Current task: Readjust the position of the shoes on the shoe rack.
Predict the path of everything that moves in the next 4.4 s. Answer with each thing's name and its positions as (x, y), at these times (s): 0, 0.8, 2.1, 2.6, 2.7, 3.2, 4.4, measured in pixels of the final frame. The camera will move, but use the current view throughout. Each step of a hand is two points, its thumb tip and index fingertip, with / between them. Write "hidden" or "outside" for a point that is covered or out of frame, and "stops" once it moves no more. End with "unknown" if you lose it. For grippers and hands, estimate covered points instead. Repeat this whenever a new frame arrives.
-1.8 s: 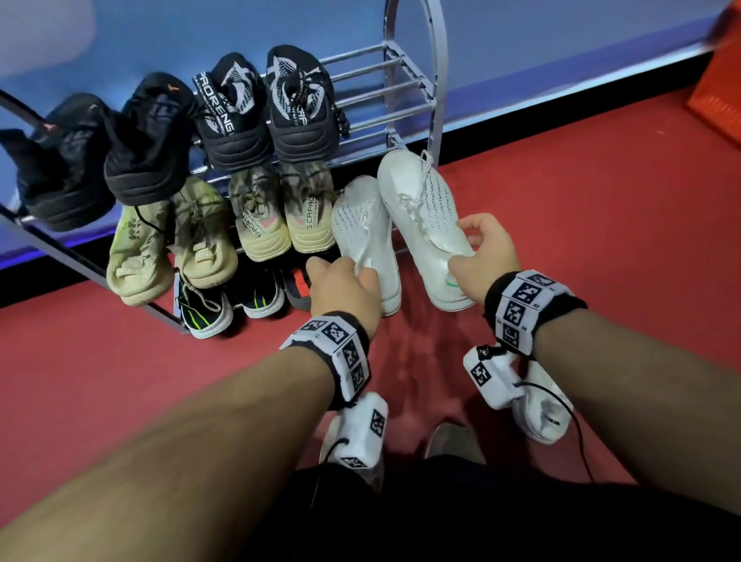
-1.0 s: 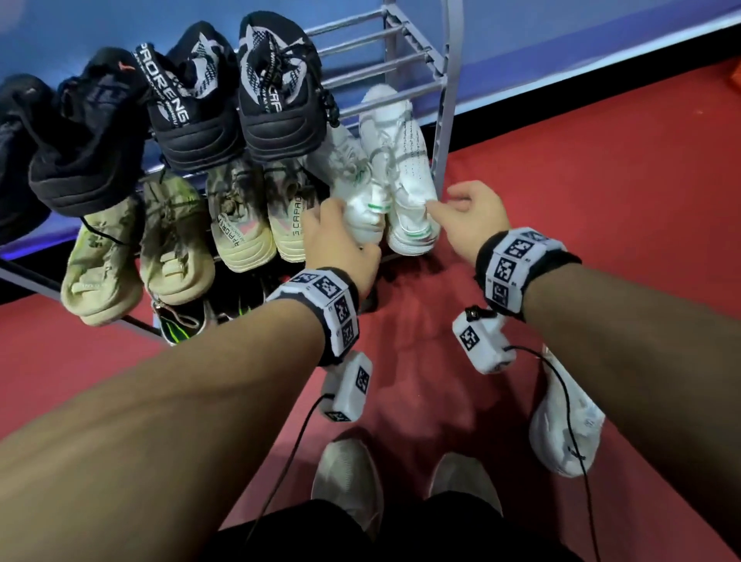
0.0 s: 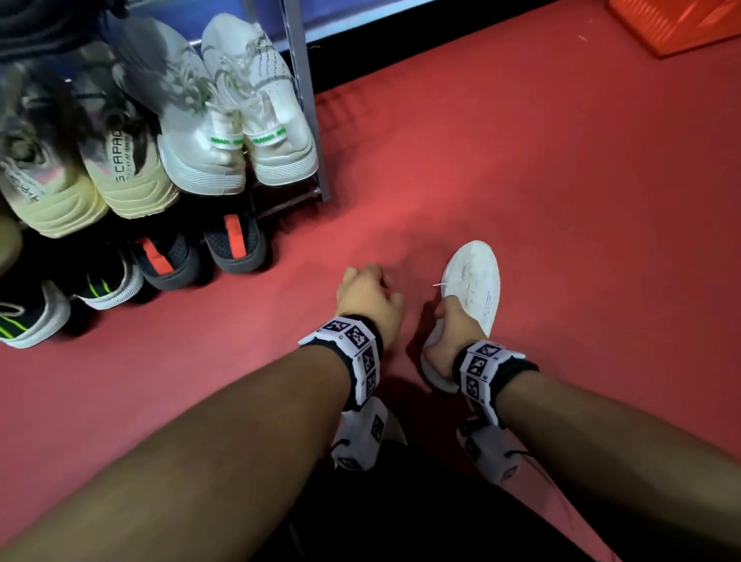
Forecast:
plain white shoe: (465, 307) (368, 263) (269, 201) (269, 201) (269, 201) hidden hidden
left hand: (392, 294)/(391, 289) (386, 287)/(361, 294) (265, 269)/(256, 260) outside outside unknown
right hand: (433, 337)/(439, 318) (376, 263)/(363, 234) (318, 238)/(317, 229) (127, 131)/(110, 122) outside outside outside

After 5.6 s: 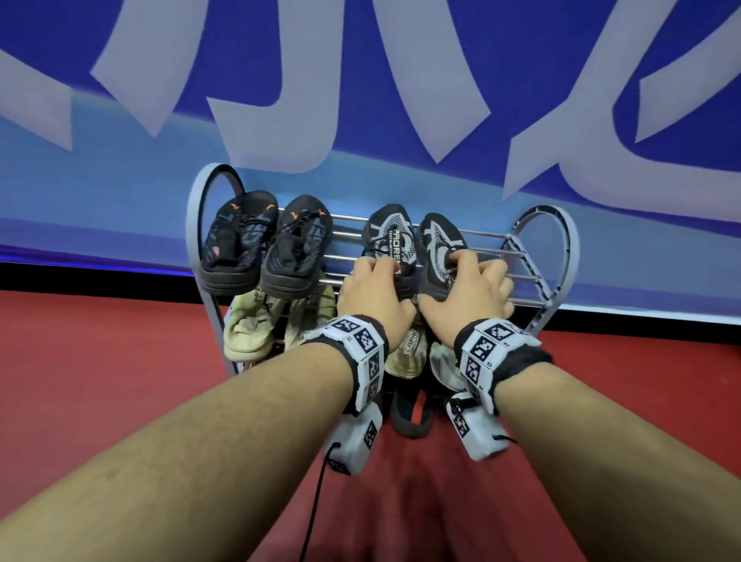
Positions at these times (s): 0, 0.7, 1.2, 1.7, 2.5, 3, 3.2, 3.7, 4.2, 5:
black and white lettered sneaker: (390, 246) (376, 250) (359, 247) (361, 246) (362, 253) stops
black and white patterned sneaker: (441, 253) (435, 256) (409, 251) (413, 249) stops
khaki-yellow sneaker: (308, 317) (308, 317) (308, 317) (308, 317) (303, 332) (309, 334) (304, 328) (304, 319) stops
cream and gray lettered sneaker: (408, 350) (408, 350) (408, 350) (408, 350) (408, 350) (408, 350) (408, 350) (408, 350) (402, 334) (404, 337)
left hand: (407, 298)/(396, 270) (387, 295)/(394, 278) (360, 292)/(366, 278) (368, 294)/(378, 270) (258, 357)/(259, 352) (250, 379)/(256, 349) (265, 373)/(255, 351) (273, 366)/(262, 351) (359, 388)/(349, 366) (372, 378)/(376, 364)
right hand: (422, 297)/(451, 263) (420, 306)/(439, 280) (392, 298)/(412, 273) (397, 306)/(417, 263) (290, 362)/(306, 339) (298, 374)/(312, 337) (292, 372)/(304, 329) (317, 364)/(323, 340) (384, 377)/(396, 352) (385, 394)/(400, 341)

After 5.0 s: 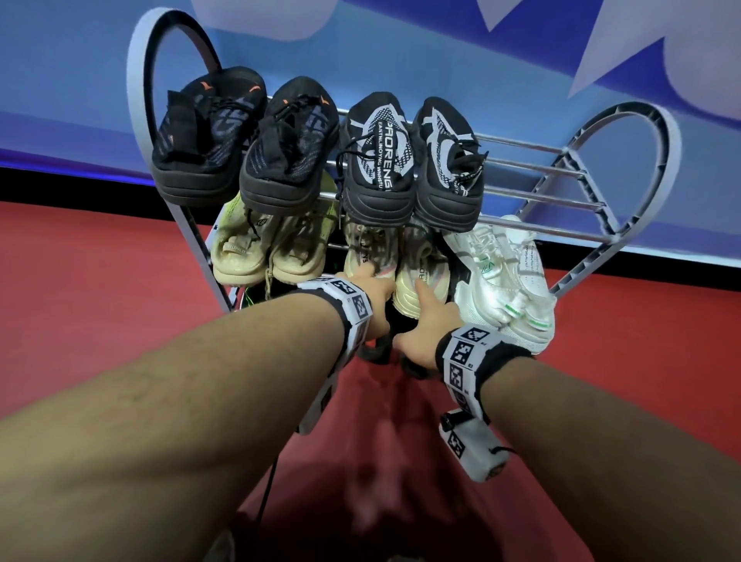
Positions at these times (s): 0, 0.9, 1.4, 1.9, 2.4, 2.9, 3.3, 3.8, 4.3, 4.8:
white sneaker with green label: (482, 278) (482, 278) (482, 278) (483, 263) (485, 255) (480, 256) (480, 252) (472, 258) stops
white sneaker with green label: (524, 284) (524, 284) (524, 284) (536, 280) (531, 282) (528, 269) (525, 269) (526, 272) (518, 278) (518, 278)
cream and gray lettered sneaker: (369, 255) (354, 251) stops
left hand: (382, 318)/(387, 302) (357, 318)/(358, 302) (454, 336)/(449, 314) (500, 352)/(501, 301) (479, 344)/(485, 309) (488, 330)/(489, 289) (486, 322)/(481, 271) (448, 348)/(444, 308) (359, 368)/(358, 349) (305, 362)/(293, 345)
right hand: (397, 337)/(418, 276) (389, 336)/(396, 274) (491, 304)/(494, 274) (521, 347)/(537, 305) (503, 334)/(525, 325) (527, 306)/(543, 298) (518, 311)/(539, 307) (482, 330)/(500, 322) (395, 365)/(413, 355) (318, 367)/(335, 340)

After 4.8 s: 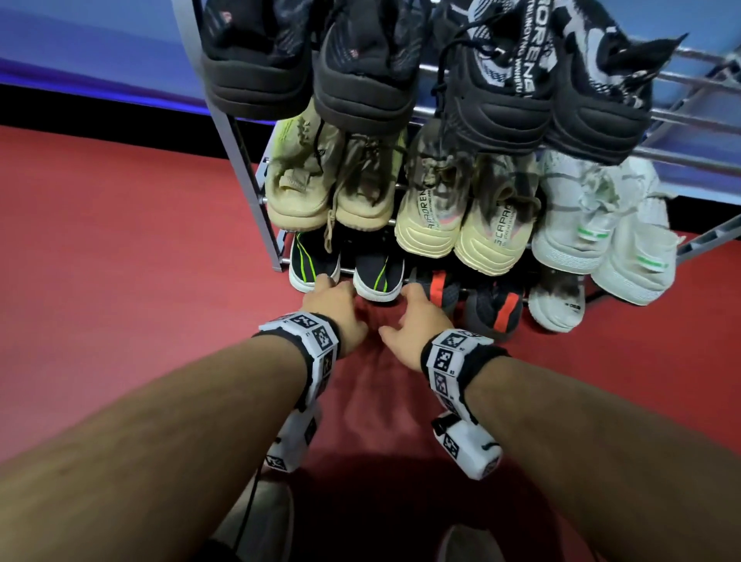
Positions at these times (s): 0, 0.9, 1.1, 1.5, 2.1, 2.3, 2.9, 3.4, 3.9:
black sneaker with green stripes: (379, 270) (367, 260) stops
dark shoe with red heel strap: (496, 309) (496, 309) (496, 309) (496, 309) (502, 307) (501, 305) (487, 294) stops
left hand: (366, 320)/(351, 300) (352, 319)/(330, 273) (347, 320)/(323, 281) (393, 324)/(377, 296) (458, 344)/(448, 289) (455, 344)/(446, 290) (452, 330)/(432, 277) (467, 338)/(448, 293) (480, 348)/(463, 313)
right hand: (381, 326)/(399, 297) (353, 313)/(367, 258) (372, 314)/(375, 262) (417, 325)/(419, 300) (495, 327)/(533, 328) (479, 316)/(506, 326) (471, 300)/(495, 299) (493, 316)/(510, 300) (533, 329)/(580, 296)

